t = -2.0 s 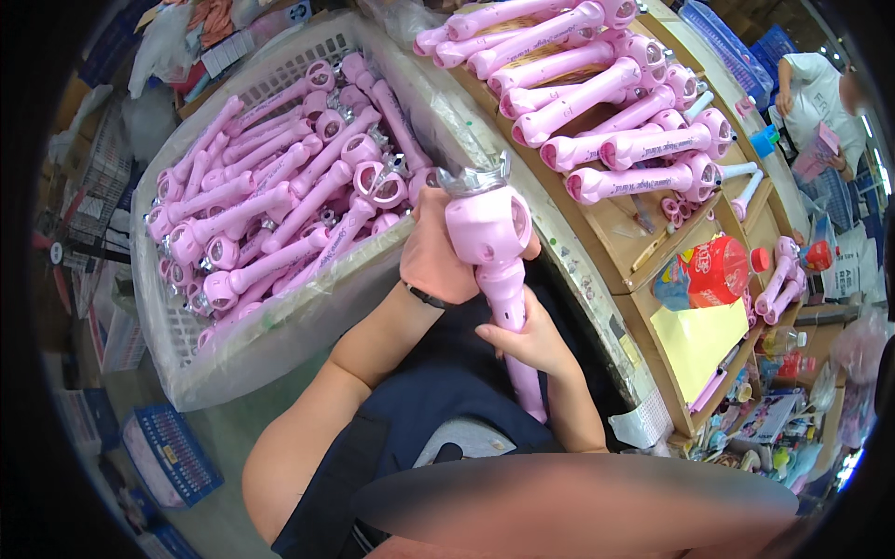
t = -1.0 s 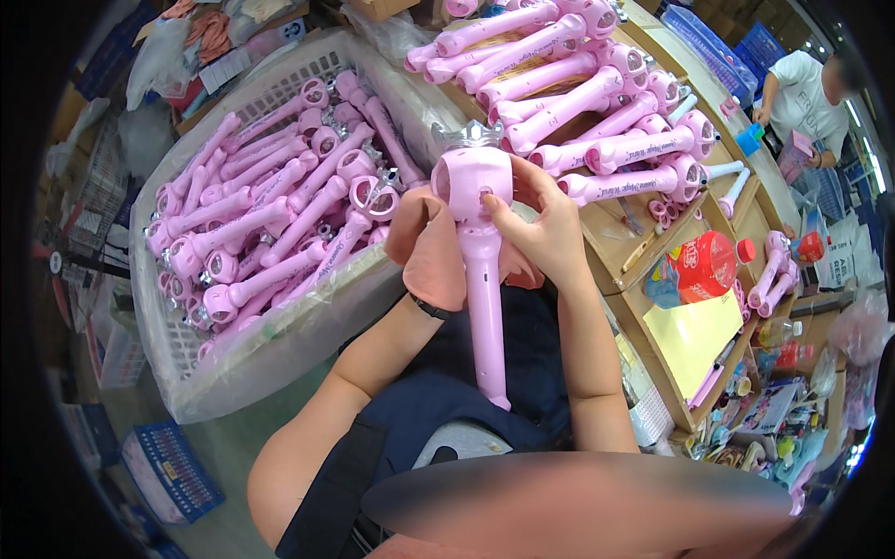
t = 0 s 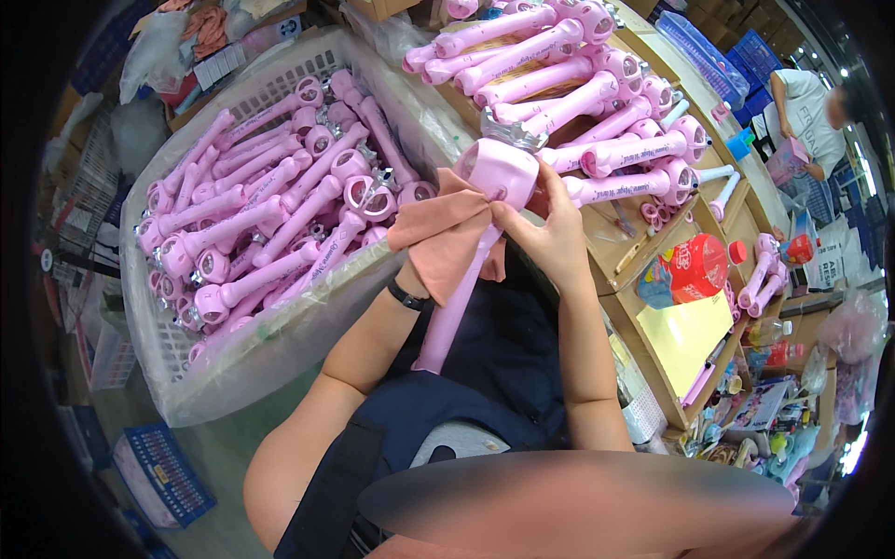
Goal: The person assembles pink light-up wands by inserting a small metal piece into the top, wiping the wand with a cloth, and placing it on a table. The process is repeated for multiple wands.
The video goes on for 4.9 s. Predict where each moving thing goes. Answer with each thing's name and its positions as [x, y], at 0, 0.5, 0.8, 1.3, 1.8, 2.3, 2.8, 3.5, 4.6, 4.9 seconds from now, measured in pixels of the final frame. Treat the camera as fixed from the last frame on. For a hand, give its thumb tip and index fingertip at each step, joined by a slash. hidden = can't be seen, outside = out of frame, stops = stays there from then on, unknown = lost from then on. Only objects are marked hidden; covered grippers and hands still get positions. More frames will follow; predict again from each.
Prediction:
pink wand with silver crown: [478, 245] [479, 250] [456, 229] [408, 199] [406, 205] [482, 255] [618, 139] [605, 128] stops
salmon-pink cloth: [445, 235] [444, 238] [414, 221] [352, 187] [357, 197] [445, 271] [382, 247] [416, 292] [504, 283] [506, 272]
plastic bottle with red label and cap: [687, 271] [687, 271] [687, 271] [687, 271] [687, 271] [687, 271] [687, 271] [687, 271] [648, 218] [650, 260]
left hand: [498, 218]/[486, 210] [492, 239]/[487, 222] [460, 201]/[454, 204] [345, 137]/[390, 135] [335, 139]/[393, 141] [440, 207]/[509, 227] [408, 229]/[403, 233] [447, 294]/[440, 297] [541, 265]/[559, 288] [486, 235]/[569, 271]
right hand: [496, 203]/[529, 158] [500, 203]/[519, 164] [491, 264]/[514, 214] [472, 328]/[492, 279] [516, 291]/[466, 304] [490, 352]/[471, 321] [586, 162]/[590, 157] [594, 127]/[623, 119] [618, 244]/[616, 229] [637, 270]/[657, 254]

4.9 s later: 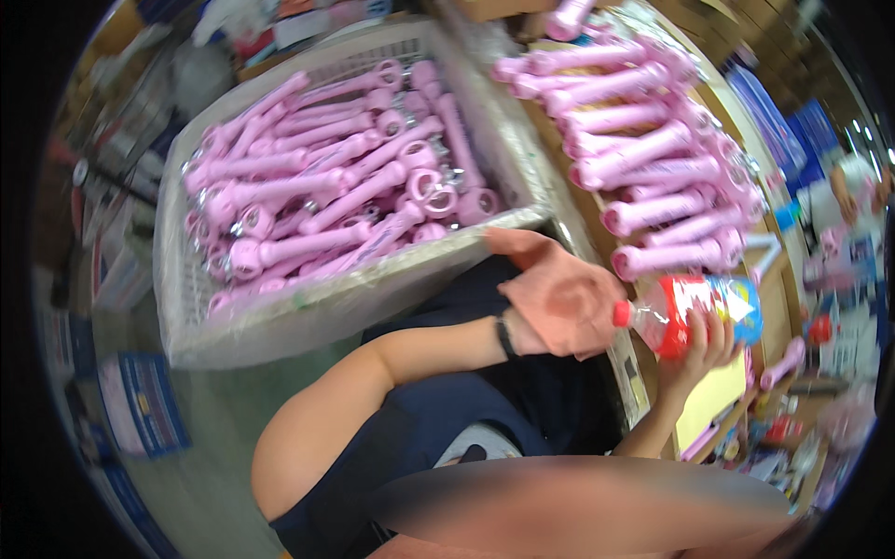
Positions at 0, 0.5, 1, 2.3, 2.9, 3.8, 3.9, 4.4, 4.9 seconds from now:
pink wand with silver crown: [271, 191] [271, 191] [265, 191] [415, 174] [481, 184] [629, 237] [637, 234] [585, 248] [590, 258]
salmon-pink cloth: [562, 296] [408, 224] [204, 275] [439, 228] [465, 235] [506, 374] [508, 372] [528, 310] [534, 313]
plastic bottle with red label and cap: [692, 313] [715, 343] hidden [717, 340] stops
left hand: [551, 257]/[619, 308] [381, 176]/[428, 192] [177, 278]/[181, 248] [439, 203]/[440, 201] [482, 223]/[504, 213] [557, 328]/[544, 339] [558, 331]/[547, 328] [554, 284]/[555, 282] [564, 301]/[572, 300]
right hand: [674, 320]/[698, 309] [719, 332]/[742, 363] [348, 201]/[335, 173] [460, 297]/[475, 272] [489, 320]/[510, 290] [673, 188]/[625, 169] [682, 178]/[636, 165] [617, 185]/[601, 181] [621, 199]/[616, 199]

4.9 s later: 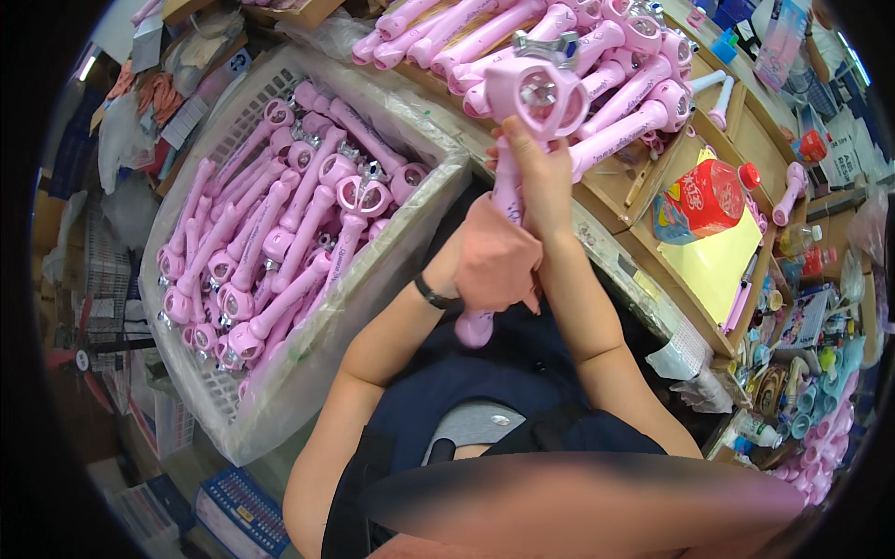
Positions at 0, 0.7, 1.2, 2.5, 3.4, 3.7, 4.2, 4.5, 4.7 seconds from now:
pink wand with silver crown: [509, 186] [559, 184] [588, 240] [586, 245] [584, 241] [593, 241] stops
salmon-pink cloth: [496, 260] [474, 314] [526, 345] [526, 350] [509, 305] [515, 306] [514, 311] [515, 295] [512, 295]
small metal blade: hidden hidden [620, 287] [570, 300] [629, 262] hidden hidden hidden hidden
left hand: [521, 235]/[527, 230] [497, 306]/[518, 319] [528, 261]/[551, 311] [543, 280]/[557, 278] [540, 288]/[537, 277] [555, 308]/[552, 294] [564, 317]/[564, 307] [548, 292]/[544, 275] [539, 248]/[552, 266]
right hand: [514, 110]/[517, 111] [616, 123]/[568, 119] [624, 305]/[635, 290] [582, 301]/[589, 296] [600, 235]/[573, 226] [606, 228]/[579, 223] [629, 228]/[580, 214] [622, 211]/[586, 200] [616, 216]/[582, 209]

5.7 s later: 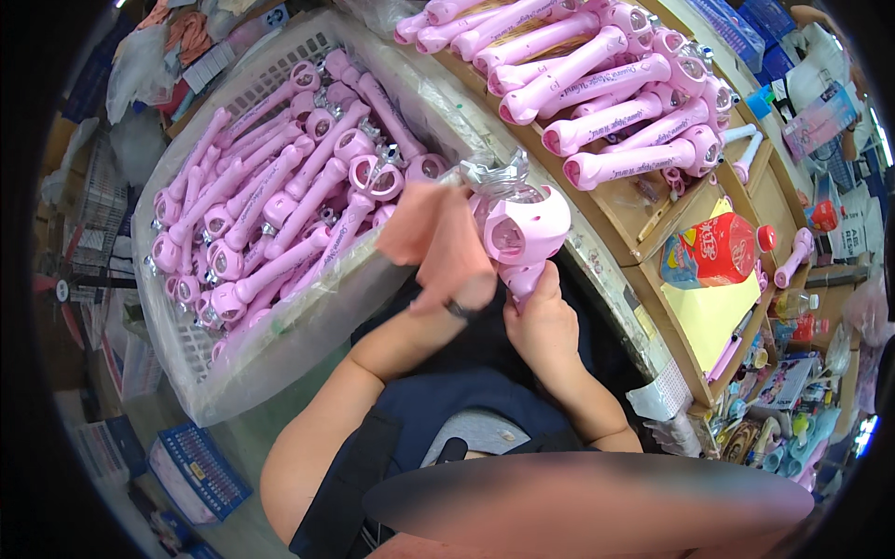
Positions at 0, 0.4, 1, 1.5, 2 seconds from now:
pink wand with silver crown: [523, 277] [537, 295] [518, 290] [524, 306] [521, 287]
salmon-pink cloth: [439, 245] [463, 238] [436, 204] [450, 208] [434, 222]
left hand: [510, 196]/[500, 172] [490, 180]/[534, 174] [506, 186]/[482, 172] [465, 166]/[523, 174] [508, 229]/[493, 182]
right hand: [510, 297]/[545, 261] [544, 327]/[504, 296] [492, 309]/[521, 276] [506, 316]/[501, 301] [493, 301]/[522, 275]

